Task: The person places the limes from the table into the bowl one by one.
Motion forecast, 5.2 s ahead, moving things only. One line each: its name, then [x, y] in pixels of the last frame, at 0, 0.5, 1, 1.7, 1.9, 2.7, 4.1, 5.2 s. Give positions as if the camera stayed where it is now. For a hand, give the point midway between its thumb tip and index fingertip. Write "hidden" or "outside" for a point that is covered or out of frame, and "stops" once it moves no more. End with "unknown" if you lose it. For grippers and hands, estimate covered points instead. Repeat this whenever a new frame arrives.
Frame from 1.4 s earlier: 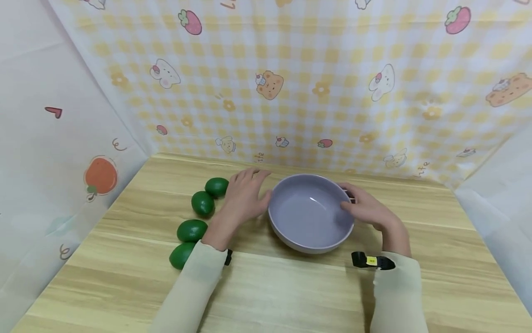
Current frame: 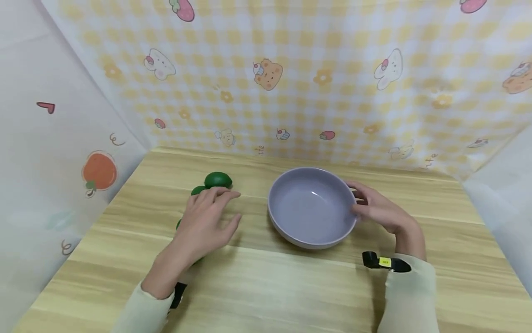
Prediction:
green lime: [185, 253] [185, 253] [185, 253] [190, 253] [190, 253] [192, 253] [206, 225] [211, 220]
left hand: [235, 207] [208, 222] [195, 236] [196, 254] [195, 255] [195, 253] [206, 226] [212, 221]

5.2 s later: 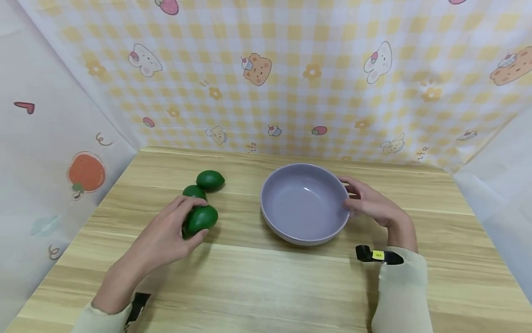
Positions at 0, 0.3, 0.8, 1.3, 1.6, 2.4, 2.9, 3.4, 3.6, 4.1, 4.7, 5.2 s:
green lime: [201, 219] [203, 218] [209, 210] [212, 208] [212, 206] [223, 200] [232, 197] [238, 197] [238, 196] [245, 194] [249, 192] [255, 188]
left hand: [203, 220] [204, 218] [211, 212] [214, 209] [216, 206] [226, 200] [236, 198] [240, 197] [241, 196] [248, 196] [252, 192] [259, 188]

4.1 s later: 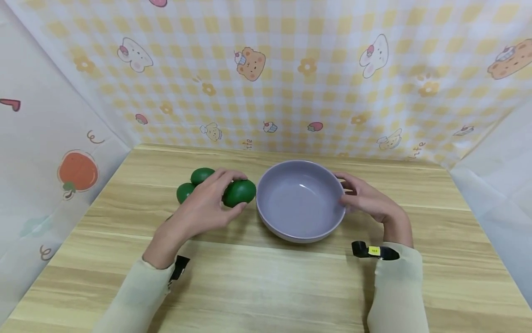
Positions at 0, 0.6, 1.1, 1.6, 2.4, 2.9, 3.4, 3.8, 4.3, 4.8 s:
green lime: [239, 192] [244, 191] [250, 186] [256, 183] [266, 182] [270, 177] [272, 175] [276, 174] [283, 175] [283, 179]
left hand: [243, 194] [247, 190] [253, 186] [260, 183] [269, 181] [272, 177] [276, 175] [279, 174] [287, 175] [288, 179]

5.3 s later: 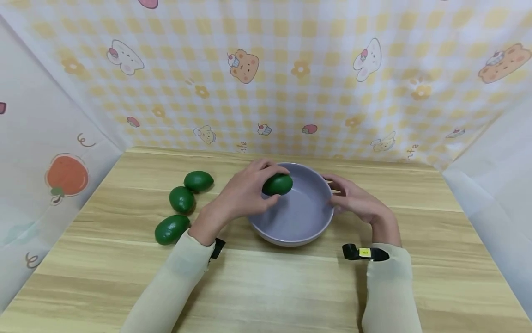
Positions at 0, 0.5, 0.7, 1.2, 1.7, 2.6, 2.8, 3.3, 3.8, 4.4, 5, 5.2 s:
green lime: [277, 184] [282, 204] stops
left hand: [281, 187] [281, 186] [278, 190] [273, 195] [262, 199] [235, 204] [226, 206] [208, 213] [195, 221] [188, 225] [181, 228] [181, 229]

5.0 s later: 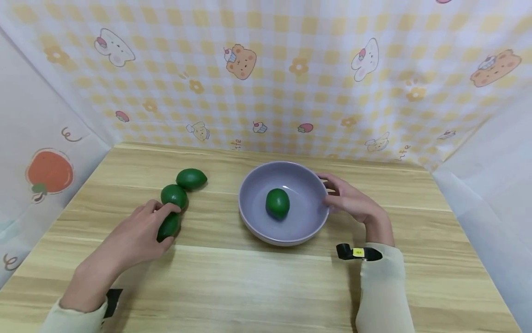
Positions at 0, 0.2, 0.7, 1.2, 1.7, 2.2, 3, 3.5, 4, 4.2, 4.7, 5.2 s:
green lime: [168, 227] [168, 227] [170, 226] [175, 223] [180, 217] [183, 213] [193, 203] [204, 202] [207, 197] [208, 196] [220, 192] [228, 188]
left hand: [172, 229] [172, 230] [176, 230] [179, 225] [184, 218] [187, 214] [195, 202] [205, 200] [209, 195] [210, 194] [220, 189] [227, 184]

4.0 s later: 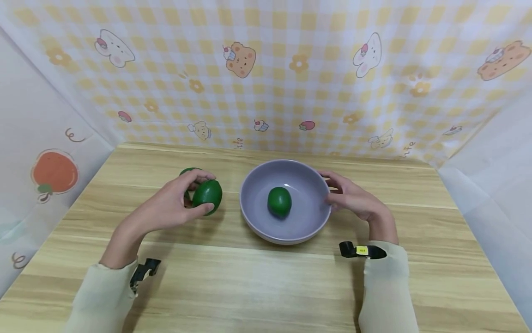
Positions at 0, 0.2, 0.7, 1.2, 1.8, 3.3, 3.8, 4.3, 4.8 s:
green lime: [207, 197] [208, 196] [218, 192] [226, 187] [233, 182] [241, 174] [245, 173] [252, 173] [259, 171]
left hand: [210, 194] [211, 194] [221, 189] [228, 184] [236, 179] [242, 170] [248, 169] [254, 168] [262, 166]

